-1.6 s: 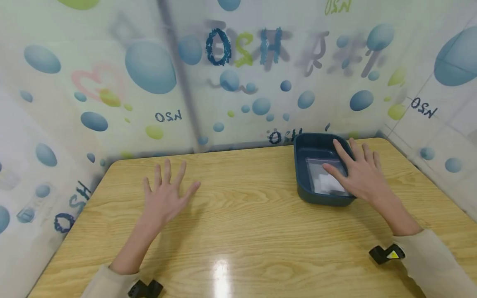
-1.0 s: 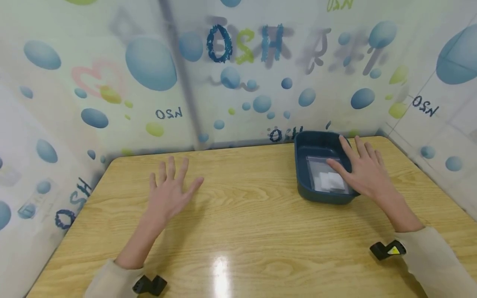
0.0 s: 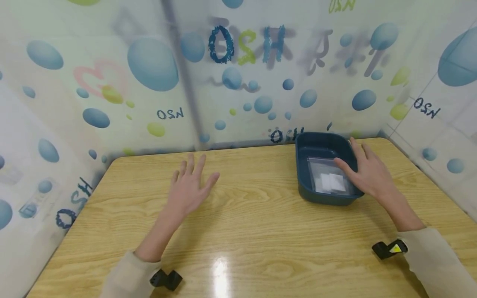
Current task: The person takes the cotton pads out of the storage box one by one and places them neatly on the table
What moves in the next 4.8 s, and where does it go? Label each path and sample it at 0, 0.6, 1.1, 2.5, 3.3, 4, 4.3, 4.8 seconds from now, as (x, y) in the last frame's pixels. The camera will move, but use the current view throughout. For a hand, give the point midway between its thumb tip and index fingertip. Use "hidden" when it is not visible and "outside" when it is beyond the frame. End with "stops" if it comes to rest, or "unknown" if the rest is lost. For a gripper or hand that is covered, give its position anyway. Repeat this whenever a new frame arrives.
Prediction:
dark blue plastic storage box: (326, 168) (326, 168) (326, 168) (320, 169) (311, 170) stops
left hand: (207, 164) (219, 162) (230, 158) (255, 153) (277, 155) (294, 162) (298, 165) (298, 166)
right hand: (341, 149) (347, 151) (349, 155) (344, 159) (338, 161) stops

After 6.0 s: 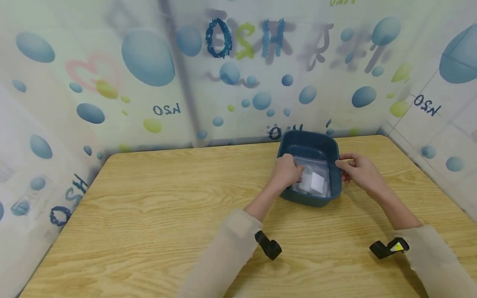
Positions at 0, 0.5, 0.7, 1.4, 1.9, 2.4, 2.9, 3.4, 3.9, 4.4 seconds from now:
white cotton pad in clear bag: (313, 177) (314, 175) (314, 175) (314, 176) (316, 172) (311, 166) (302, 160) (295, 154) (281, 145) (267, 142)
left hand: (298, 173) (302, 165) (300, 166) (301, 163) (299, 159) (293, 153) (284, 148) (275, 142) (262, 135) (249, 134)

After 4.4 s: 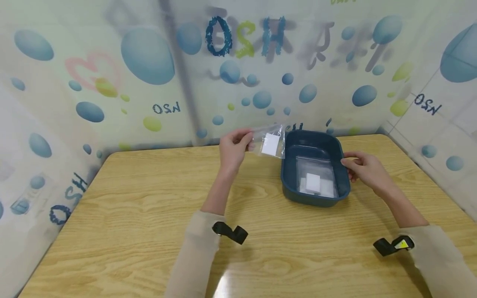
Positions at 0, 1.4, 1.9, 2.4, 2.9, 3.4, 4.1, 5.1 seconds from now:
white cotton pad in clear bag: (268, 141) (260, 163) stops
left hand: (249, 133) (245, 156) (245, 162) (246, 164) (244, 161) (246, 152) (259, 146) (290, 150)

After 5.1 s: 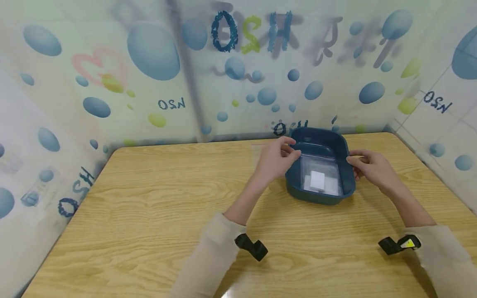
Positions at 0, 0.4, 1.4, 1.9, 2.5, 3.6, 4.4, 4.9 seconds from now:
left hand: (294, 148) (299, 152) (307, 162) (307, 162) (310, 172) (303, 171) (311, 165) (314, 158)

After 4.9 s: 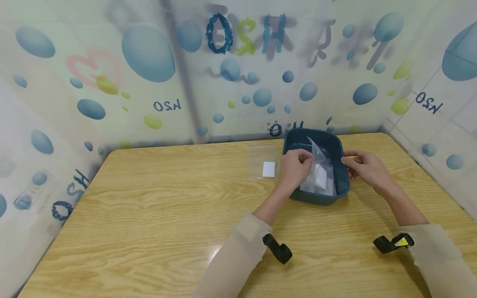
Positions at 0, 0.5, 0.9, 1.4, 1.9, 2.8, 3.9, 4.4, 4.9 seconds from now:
white cotton pad in clear bag: (319, 166) (317, 164) (308, 159) (295, 156) (278, 150) (250, 148) (232, 157) (230, 159) (232, 163)
left hand: (309, 158) (306, 154) (298, 150) (284, 146) (266, 140) (238, 137) (223, 147) (216, 155) (217, 159)

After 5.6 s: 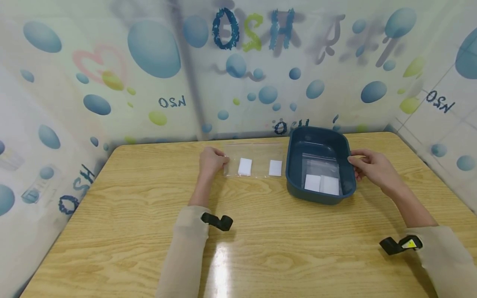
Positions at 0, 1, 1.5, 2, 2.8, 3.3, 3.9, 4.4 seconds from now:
left hand: (222, 159) (216, 143) (222, 136) (230, 133) (246, 132) (257, 133) (270, 134) (282, 139)

